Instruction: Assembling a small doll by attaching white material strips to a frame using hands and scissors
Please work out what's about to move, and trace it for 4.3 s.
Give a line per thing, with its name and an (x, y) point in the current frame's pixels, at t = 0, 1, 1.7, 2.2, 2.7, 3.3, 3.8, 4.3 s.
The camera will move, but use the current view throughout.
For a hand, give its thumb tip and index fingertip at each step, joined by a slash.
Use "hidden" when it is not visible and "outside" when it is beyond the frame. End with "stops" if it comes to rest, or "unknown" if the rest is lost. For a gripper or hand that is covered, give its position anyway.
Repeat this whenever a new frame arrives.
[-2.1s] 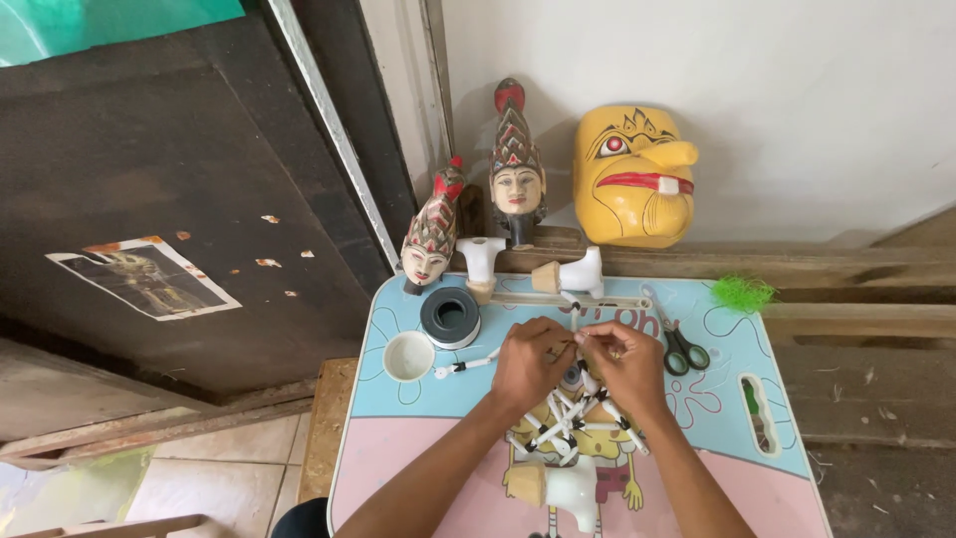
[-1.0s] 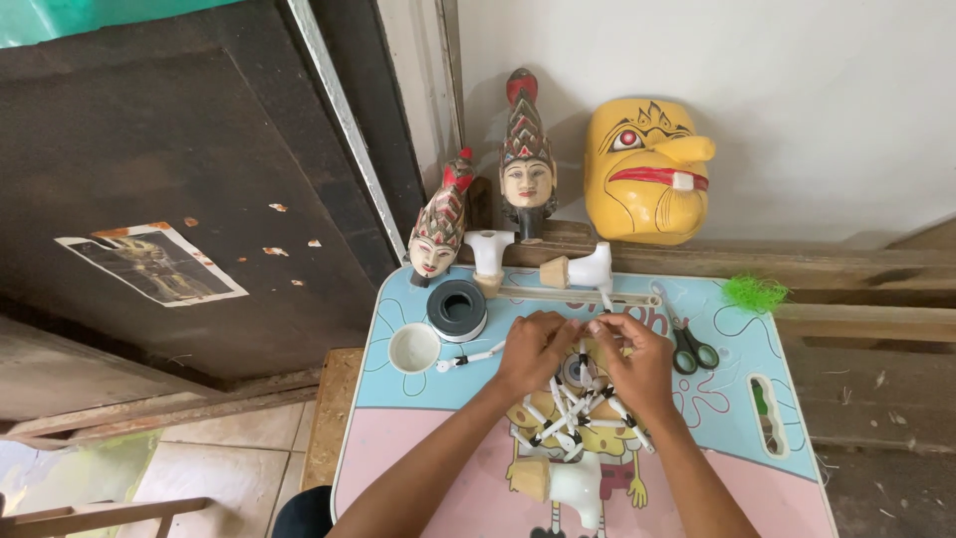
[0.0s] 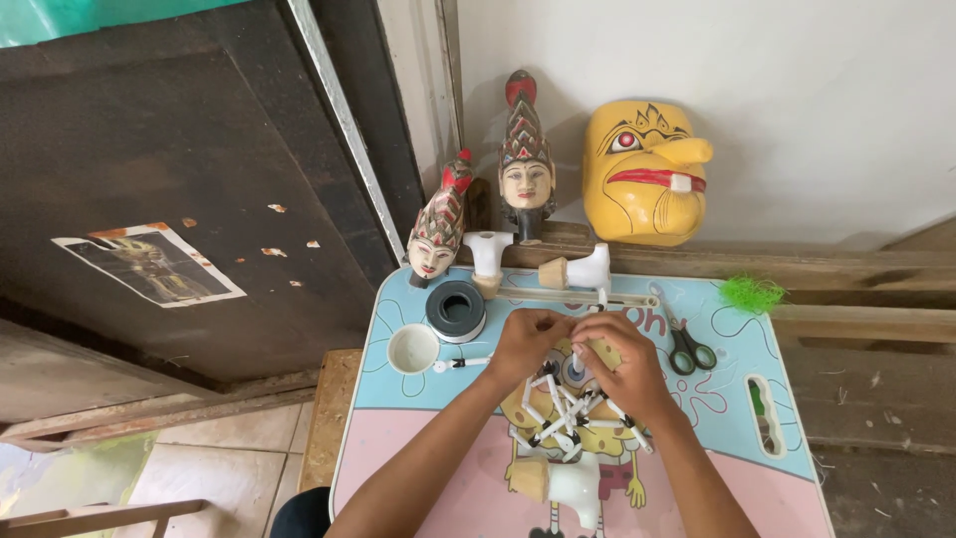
left hand: (573, 323)/(577, 331) (570, 329)/(573, 324) (573, 327)/(573, 325) (568, 326)/(570, 325) (568, 330)/(569, 329) (581, 338)/(576, 336) stops
right hand: (577, 344)/(570, 340) (583, 356)/(584, 317) (602, 328)/(597, 323) (602, 355)/(598, 358) (604, 344)/(598, 351) (596, 330)/(590, 319) (603, 329)/(603, 321) (598, 333)/(592, 326)

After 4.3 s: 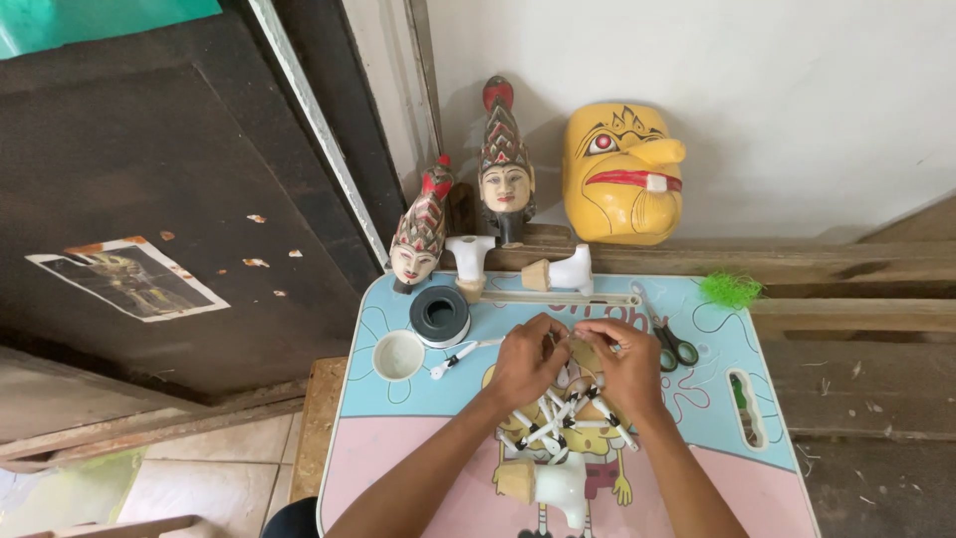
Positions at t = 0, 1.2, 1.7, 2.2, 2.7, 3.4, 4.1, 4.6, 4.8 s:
left hand: (567, 344)/(567, 343) (570, 346)/(567, 344) (563, 340)/(567, 340) (565, 340)/(564, 338) (565, 344)/(561, 341) (551, 332)/(553, 331) (559, 334)/(562, 333) stops

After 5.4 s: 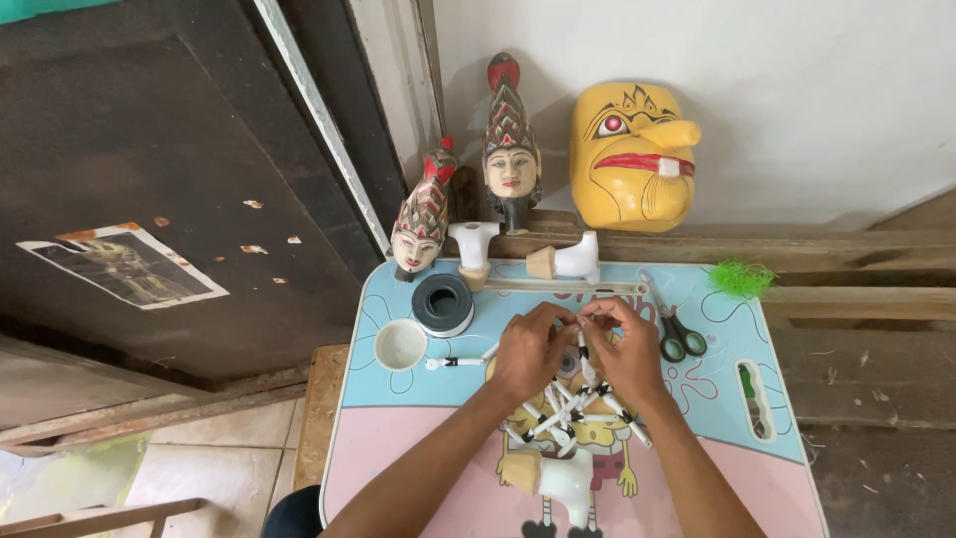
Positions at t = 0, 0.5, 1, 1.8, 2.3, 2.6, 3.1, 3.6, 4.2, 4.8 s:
white jointed doll arm with string: (583, 351) (582, 352) (581, 352) (582, 360) (580, 359) (566, 353) (566, 352) (567, 351) (563, 352) (573, 327)
left hand: (572, 326)/(571, 323) (572, 323)/(572, 325) (548, 306)/(555, 311) (533, 298)/(543, 309) (555, 311)/(565, 320) (531, 302)/(541, 315) (529, 301)/(540, 316) (530, 299)/(541, 312) (548, 306)/(556, 314) (580, 324)/(581, 312)
right hand: (584, 319)/(583, 311) (582, 322)/(578, 314) (580, 324)/(574, 313) (578, 328)/(567, 317) (576, 328)/(576, 324) (576, 330)/(574, 327) (580, 332)/(578, 331) (584, 335)/(578, 324) (573, 324)/(567, 318) (590, 312)/(589, 302)

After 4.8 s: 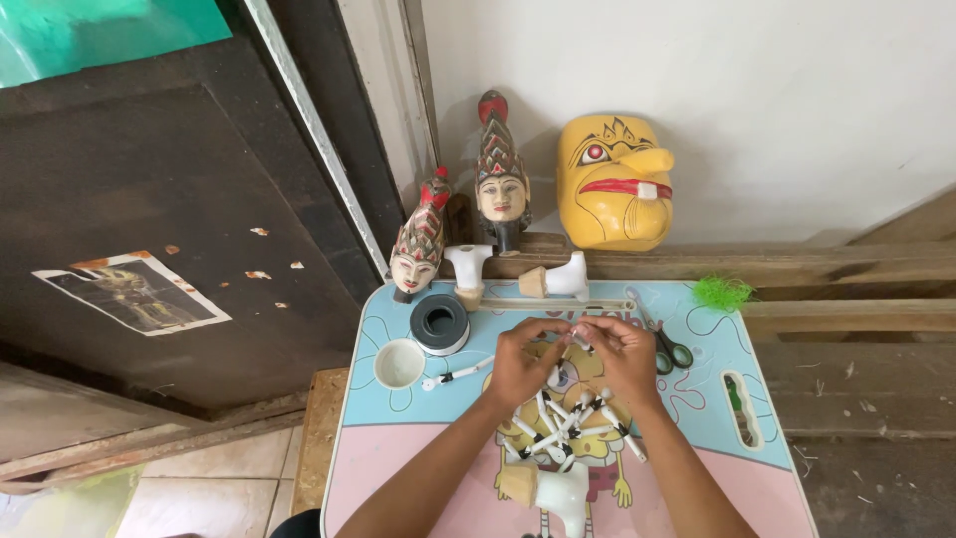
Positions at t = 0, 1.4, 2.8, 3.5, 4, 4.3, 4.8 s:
black and green scissors: (668, 347) hidden (602, 374) (583, 367) stops
white jointed doll arm with string: (565, 341) (541, 336) stops
left hand: (571, 337)/(572, 326) (555, 331)/(559, 329) stops
right hand: (580, 326)/(579, 317) (621, 315)/(624, 309) (611, 387)/(593, 323) (590, 382)/(577, 312) (578, 391)/(570, 319) (579, 390)/(573, 328) (574, 391)/(571, 334)

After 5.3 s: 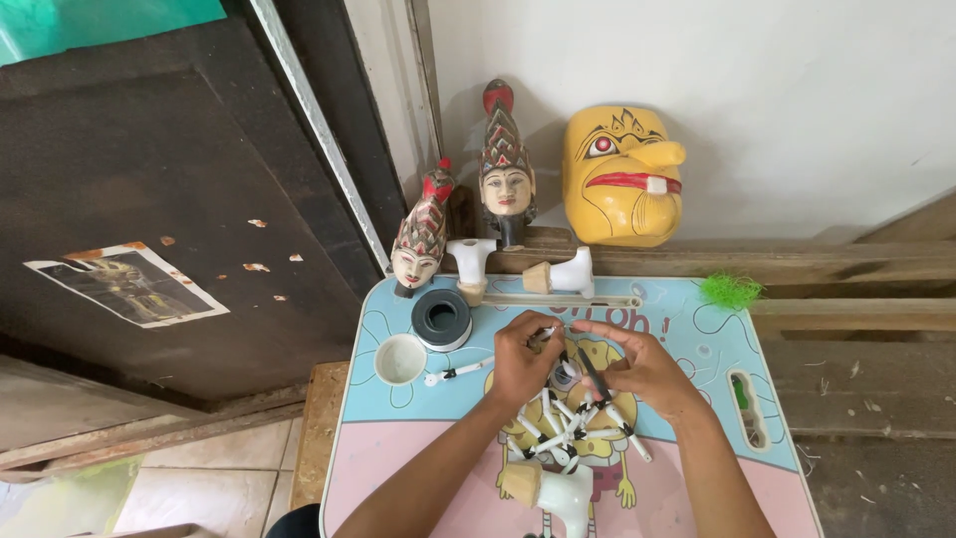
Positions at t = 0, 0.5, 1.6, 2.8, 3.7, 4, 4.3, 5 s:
right hand: (582, 387)/(577, 330) (588, 384)/(579, 328) (593, 386)/(581, 332) (592, 373)/(576, 331) stops

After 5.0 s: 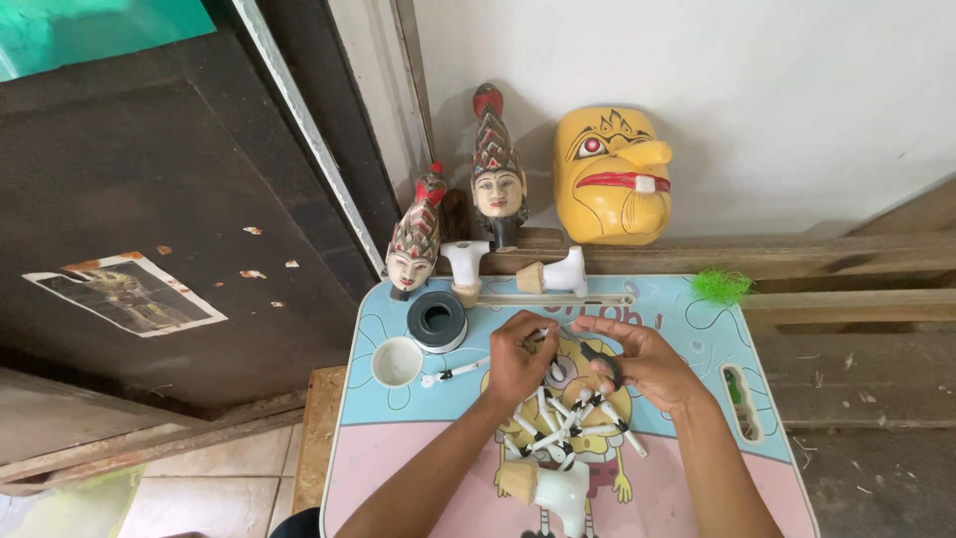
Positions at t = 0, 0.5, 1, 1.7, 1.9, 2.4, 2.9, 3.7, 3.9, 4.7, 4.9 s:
black and green scissors: (595, 357) (595, 357) (611, 357) (627, 338) (632, 340) (631, 322) stops
white jointed doll arm with string: (538, 335) (538, 334) (541, 331) (545, 323) (548, 345) (550, 346) (548, 342) (560, 354) stops
left hand: (554, 327)/(558, 325) (553, 325)/(557, 324) (554, 324)/(557, 322) (549, 320)/(555, 314) (548, 321)/(553, 313) (549, 316)/(555, 309) (544, 315)/(551, 307) (568, 331)/(570, 329) (564, 329)/(567, 325) stops
right hand: (591, 370)/(578, 325) (589, 369)/(576, 326) (604, 367)/(588, 322) (621, 356)/(622, 327) (641, 354)/(630, 343) (634, 336)/(614, 323) (590, 339)/(588, 337) (588, 335)/(582, 328) (589, 335)/(583, 325) (634, 308)/(629, 298) (609, 317)/(604, 299)

